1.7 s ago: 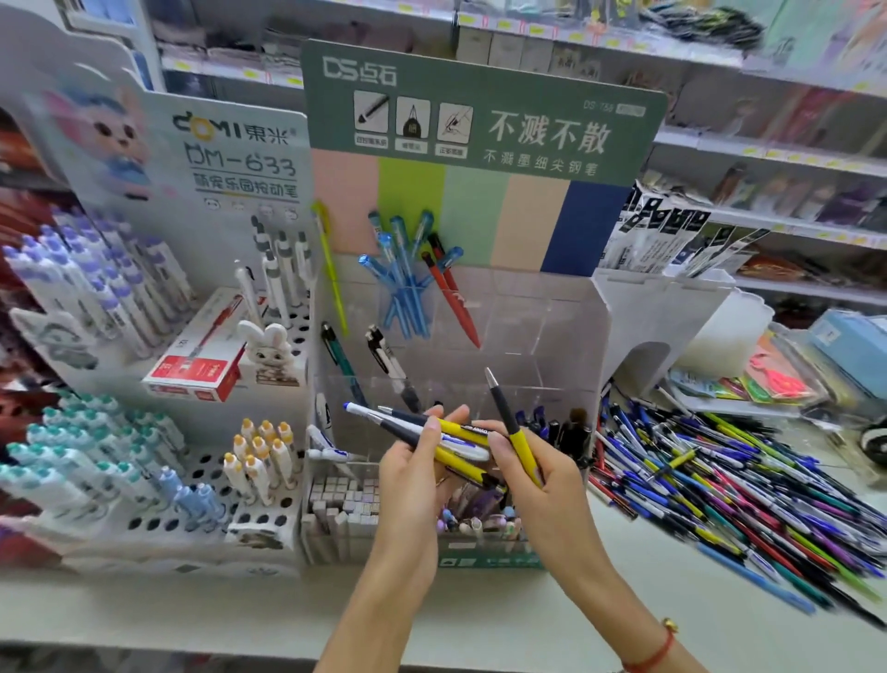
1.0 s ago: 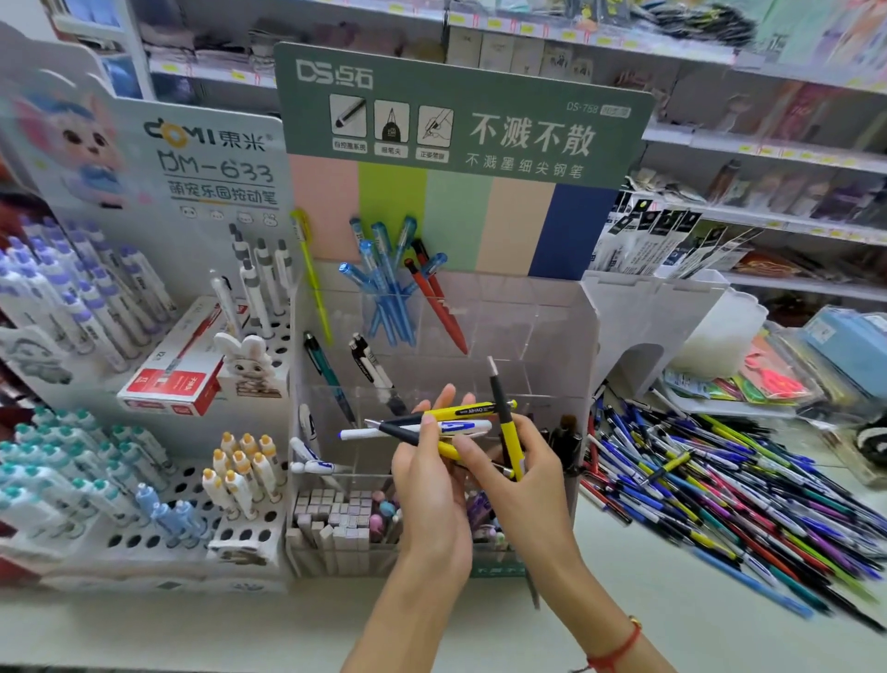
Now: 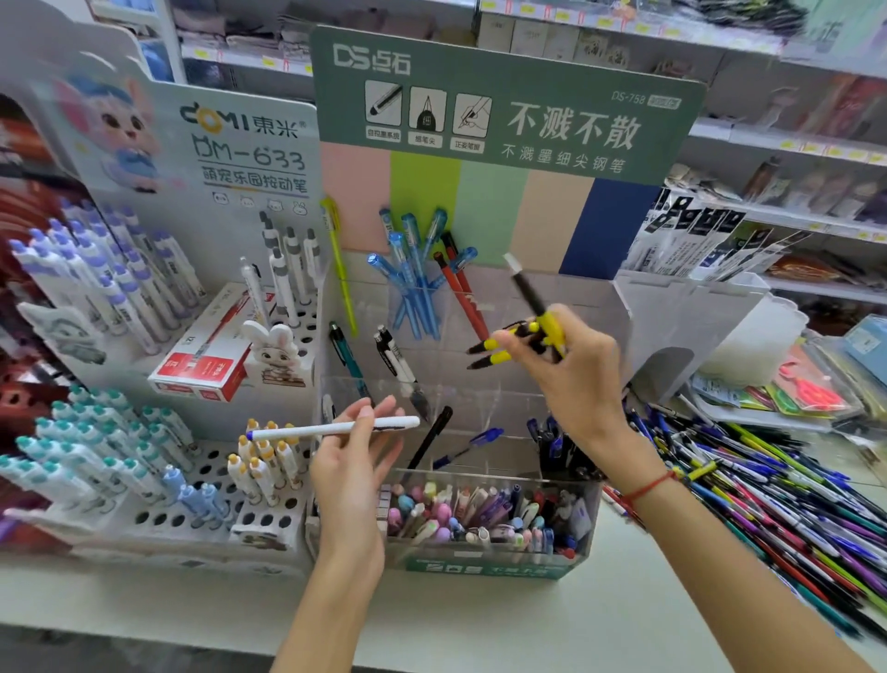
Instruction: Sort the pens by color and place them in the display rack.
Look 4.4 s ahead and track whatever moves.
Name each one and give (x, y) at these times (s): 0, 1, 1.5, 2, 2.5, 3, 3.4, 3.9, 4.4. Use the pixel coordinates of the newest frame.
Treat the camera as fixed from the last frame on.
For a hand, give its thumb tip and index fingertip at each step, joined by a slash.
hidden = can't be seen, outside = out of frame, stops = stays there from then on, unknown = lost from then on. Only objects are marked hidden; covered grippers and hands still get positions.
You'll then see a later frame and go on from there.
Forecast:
yellow and black pen: (541, 312) (510, 427) (530, 340) (453, 375) stops
pair of yellow and black pens: (510, 344) (453, 379) stops
white pen with blue tip: (334, 429) (415, 407) (388, 423) (321, 438) (318, 450) (350, 433) (480, 402) (346, 443) (346, 448)
slim black pen: hidden (490, 437) (586, 333) (534, 375) (440, 435) stops
left hand: (365, 410)/(373, 395) (451, 400)/(461, 401) (417, 416)/(432, 404) (356, 429)/(370, 417) (352, 445)/(362, 438) (347, 416)/(392, 397) (465, 436)/(486, 430) (342, 471)/(333, 445) (346, 459)/(343, 423)
right hand: (497, 334)/(521, 341) (484, 456)/(498, 447) (540, 313)/(538, 330) (522, 316)/(499, 329) (445, 414)/(449, 420) (459, 416)/(443, 422) (522, 408)/(510, 401) (347, 441)/(352, 427) (440, 478)/(430, 443)

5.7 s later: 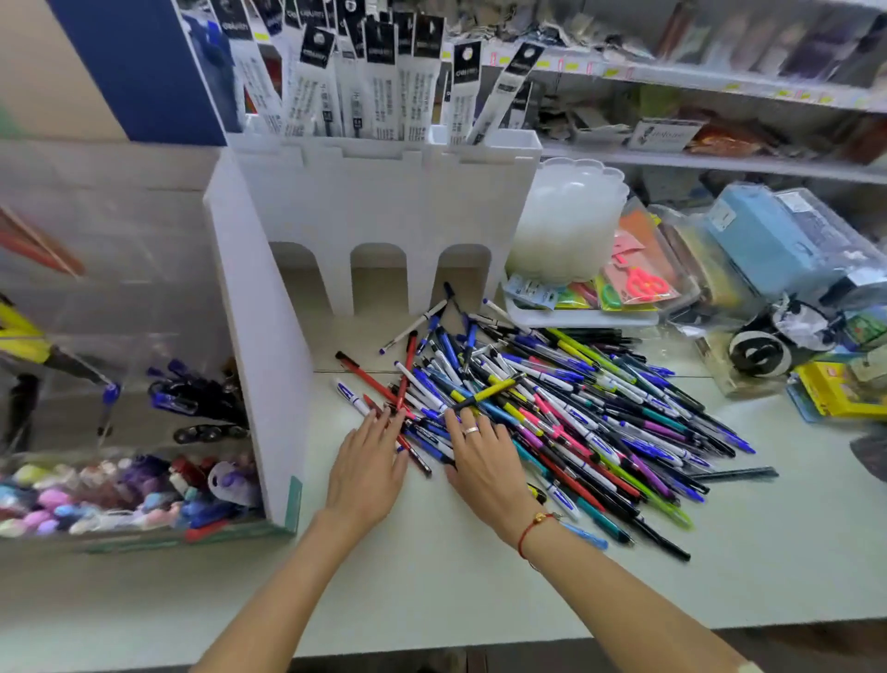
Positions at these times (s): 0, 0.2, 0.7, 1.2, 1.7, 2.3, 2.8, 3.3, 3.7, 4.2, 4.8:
blue and black click pen: hidden hidden hidden hidden hidden (432, 440) (193, 389) outside outside outside outside
blue and black click pen: hidden hidden hidden hidden hidden (407, 432) (63, 443) outside outside outside outside
white pen with blue tip: hidden hidden hidden hidden (443, 371) (409, 413) (27, 387) outside outside outside outside
white pen with black grip: hidden hidden hidden hidden hidden (442, 469) (114, 443) outside outside outside outside
yellow and black pen: hidden hidden hidden hidden (512, 494) (490, 509) stops
left hand: (402, 442)/(397, 397) (370, 440)/(365, 393) (393, 455)/(391, 405) (390, 453)/(380, 407) (425, 402)/(433, 404) (432, 403)/(467, 424) (51, 366)/(96, 347) outside outside outside outside
right hand: (451, 492)/(459, 429) (455, 480)/(456, 423) (448, 438)/(459, 412) (461, 423)/(450, 416) (439, 423)/(453, 434) (409, 467)/(420, 480) (175, 412)/(163, 440) outside outside outside outside

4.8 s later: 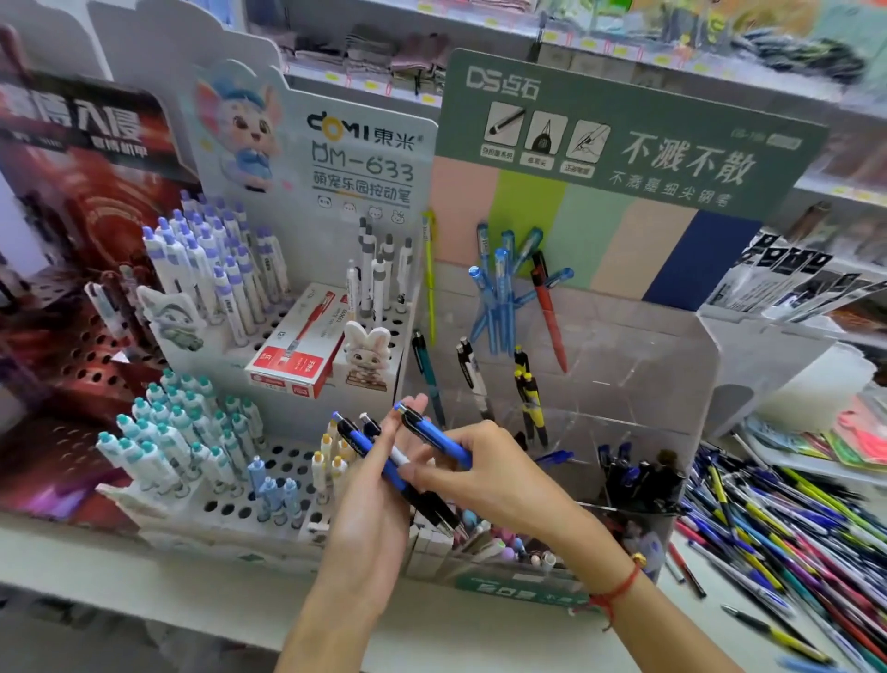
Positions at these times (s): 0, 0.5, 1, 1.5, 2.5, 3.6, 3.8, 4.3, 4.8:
blue and black click pen: (434, 436) (515, 336) (537, 355) (605, 413) (611, 422) stops
blue and black click pen: (385, 468) (381, 461) (409, 456) (591, 414) (608, 415) stops
white pen with blue tip: (433, 434) (419, 447) (419, 447) (419, 447) hidden hidden hidden hidden hidden
white pen with black grip: (405, 468) (513, 335) (484, 373) (484, 373) (484, 373) hidden hidden hidden hidden
light blue pen: (830, 669) (830, 669) (830, 669) (830, 669) (830, 669) (830, 669) (830, 669) (807, 627) (804, 623)
yellow and black pen: (776, 634) (776, 634) (776, 634) (776, 634) (776, 634) (776, 634) (776, 634) (755, 610) (744, 604)
left hand: (394, 425)/(427, 402) (396, 419)/(405, 425) (411, 409)/(433, 432) (535, 410)/(523, 373) (580, 436)/(592, 394) (713, 570)/(684, 533) (693, 562)/(688, 521) (681, 544)/(690, 516) (658, 538)/(682, 520)
right hand: (400, 465)/(411, 482) (510, 343)/(515, 336) (514, 363)/(508, 389) (575, 423)/(565, 437) (672, 433)/(671, 387) outside/(818, 648) outside/(800, 605) (770, 636)/(772, 576) (764, 636)/(782, 578)

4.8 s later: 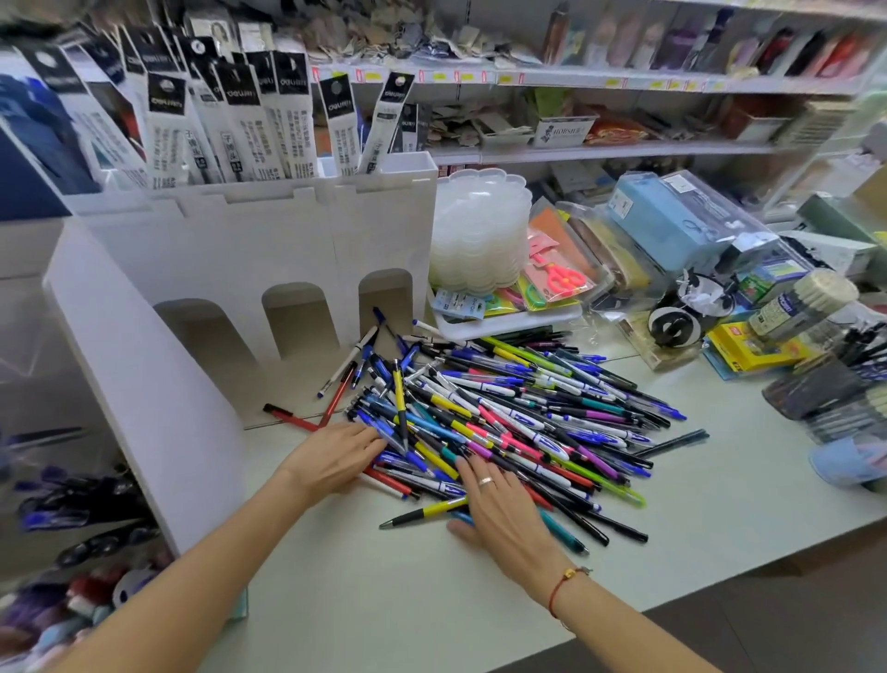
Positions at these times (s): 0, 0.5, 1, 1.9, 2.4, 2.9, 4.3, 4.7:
light blue pen: (463, 518) hidden hidden (498, 551) stops
yellow and black pen: (430, 511) (412, 498) (454, 497) (460, 326) (443, 436) (448, 470) outside hidden
red pen with black cap: hidden hidden hidden (373, 538) (397, 496) (425, 502) outside outside
clear pen with blue grip: hidden hidden hidden (450, 323) (445, 502) (422, 473) outside hidden
white pen with blue tip: hidden hidden hidden (397, 412) (328, 441) (317, 451) outside outside
pink and black pen: hidden hidden hidden hidden hidden (348, 459) outside outside
red pen with black cap: hidden hidden hidden (404, 381) (304, 420) (297, 425) outside outside
left hand: (342, 478)/(371, 444) (353, 469)/(375, 445) (355, 476)/(368, 459) (434, 411)/(430, 436) (331, 395)/(349, 401) (334, 414)/(363, 406) outside outside
right hand: (452, 533)/(467, 465) (461, 515)/(452, 497) (462, 493)/(471, 444) (434, 338)/(425, 364) (427, 450)/(417, 474) (421, 491)/(425, 523) outside unknown

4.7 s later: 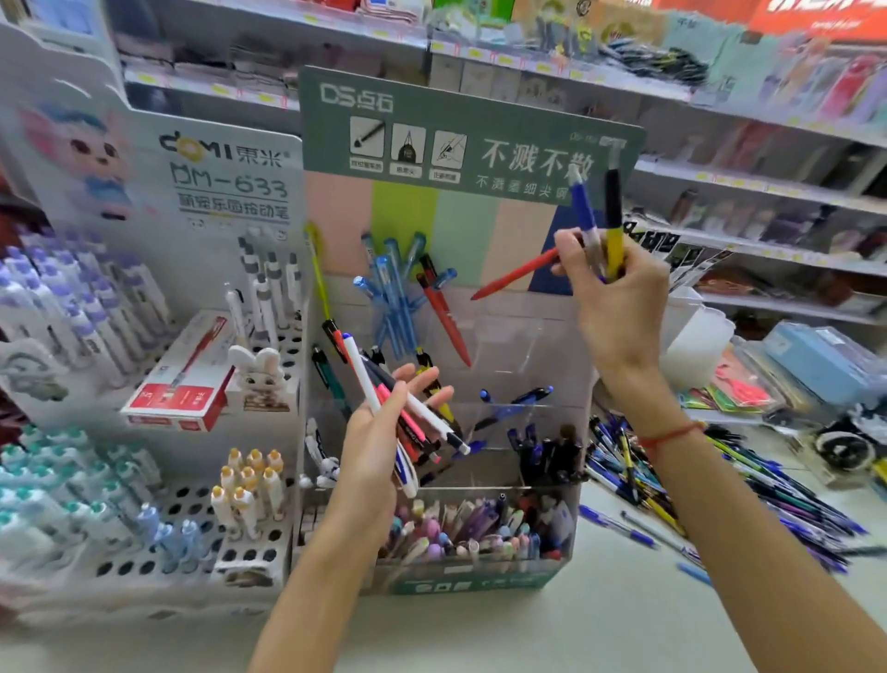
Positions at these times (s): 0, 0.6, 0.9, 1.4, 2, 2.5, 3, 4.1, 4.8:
yellow and black pen: (614, 222) (523, 276) (504, 368) (483, 499) (487, 424) (462, 404) stops
red pen with black cap: (524, 271) (468, 317) stops
clear pen with blue grip: (586, 222) (503, 287) (488, 378) (470, 487) (510, 387) (452, 350) (567, 391) (472, 453) (462, 466)
white pen with black grip: (423, 412) (405, 408) (424, 440) (408, 468) (415, 473) (325, 490) (331, 479) (384, 503) (439, 387)
white pen with blue tip: (380, 413) (367, 420) (394, 426) (374, 479) (384, 486) (287, 491) (294, 485) (344, 511) (349, 498)
pink and black pen: (409, 420) (394, 418) (415, 440) hidden hidden hidden (316, 485) (368, 502) (365, 481)
red pen with black cap: (374, 389) (362, 389) (391, 399) (373, 440) (386, 450) (284, 454) (292, 456) (347, 492) (350, 479)
left hand: (404, 380)/(420, 365) (397, 388)/(416, 364) (425, 393)/(447, 386) (410, 421)/(442, 432) (430, 441)/(444, 459) (335, 439)/(347, 431) (327, 437)/(351, 425) (373, 469)/(396, 445) (373, 451)/(397, 432)
right hand: (564, 230)/(568, 274) (475, 316)/(482, 303) (470, 404)/(479, 408) (455, 462)/(453, 505) (528, 375)/(508, 403) (458, 344)/(471, 333) (570, 396)/(559, 383) (479, 437)/(481, 430) (466, 403)/(456, 396)

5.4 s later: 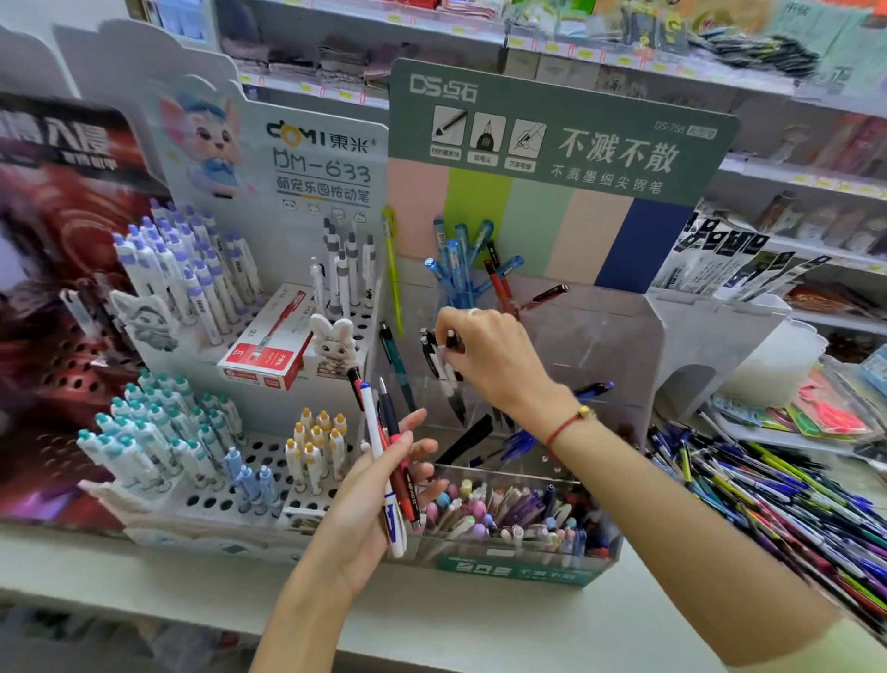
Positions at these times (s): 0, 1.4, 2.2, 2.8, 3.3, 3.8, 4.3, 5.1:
white pen with black grip: (452, 354) (450, 378) (450, 378) (450, 378) (450, 378) (450, 378) hidden hidden
white pen with blue tip: (384, 469) (362, 472) (386, 437) (388, 433) (388, 433) (388, 433) (388, 433) hidden
pink and black pen: (399, 444) (318, 442) (322, 469) (458, 450) (582, 380) (595, 300) (598, 316) (598, 316)
red pen with black cap: (384, 444) (277, 453) (287, 462) (400, 437) (367, 427) (404, 412) (459, 428) (606, 232)
left hand: (414, 433)/(432, 411) (304, 423)/(325, 406) (314, 445)/(343, 422) (427, 431)/(455, 408) (393, 420)/(417, 412) (409, 420)/(434, 427) (468, 444)/(485, 426) (462, 410)/(459, 363)
right hand: (447, 348)/(445, 340) (396, 479)/(387, 469) (390, 420)/(394, 426) (444, 454)/(439, 443) (606, 397)/(601, 372) (623, 278)/(621, 259) (565, 366)/(559, 355) (630, 217)/(655, 186)

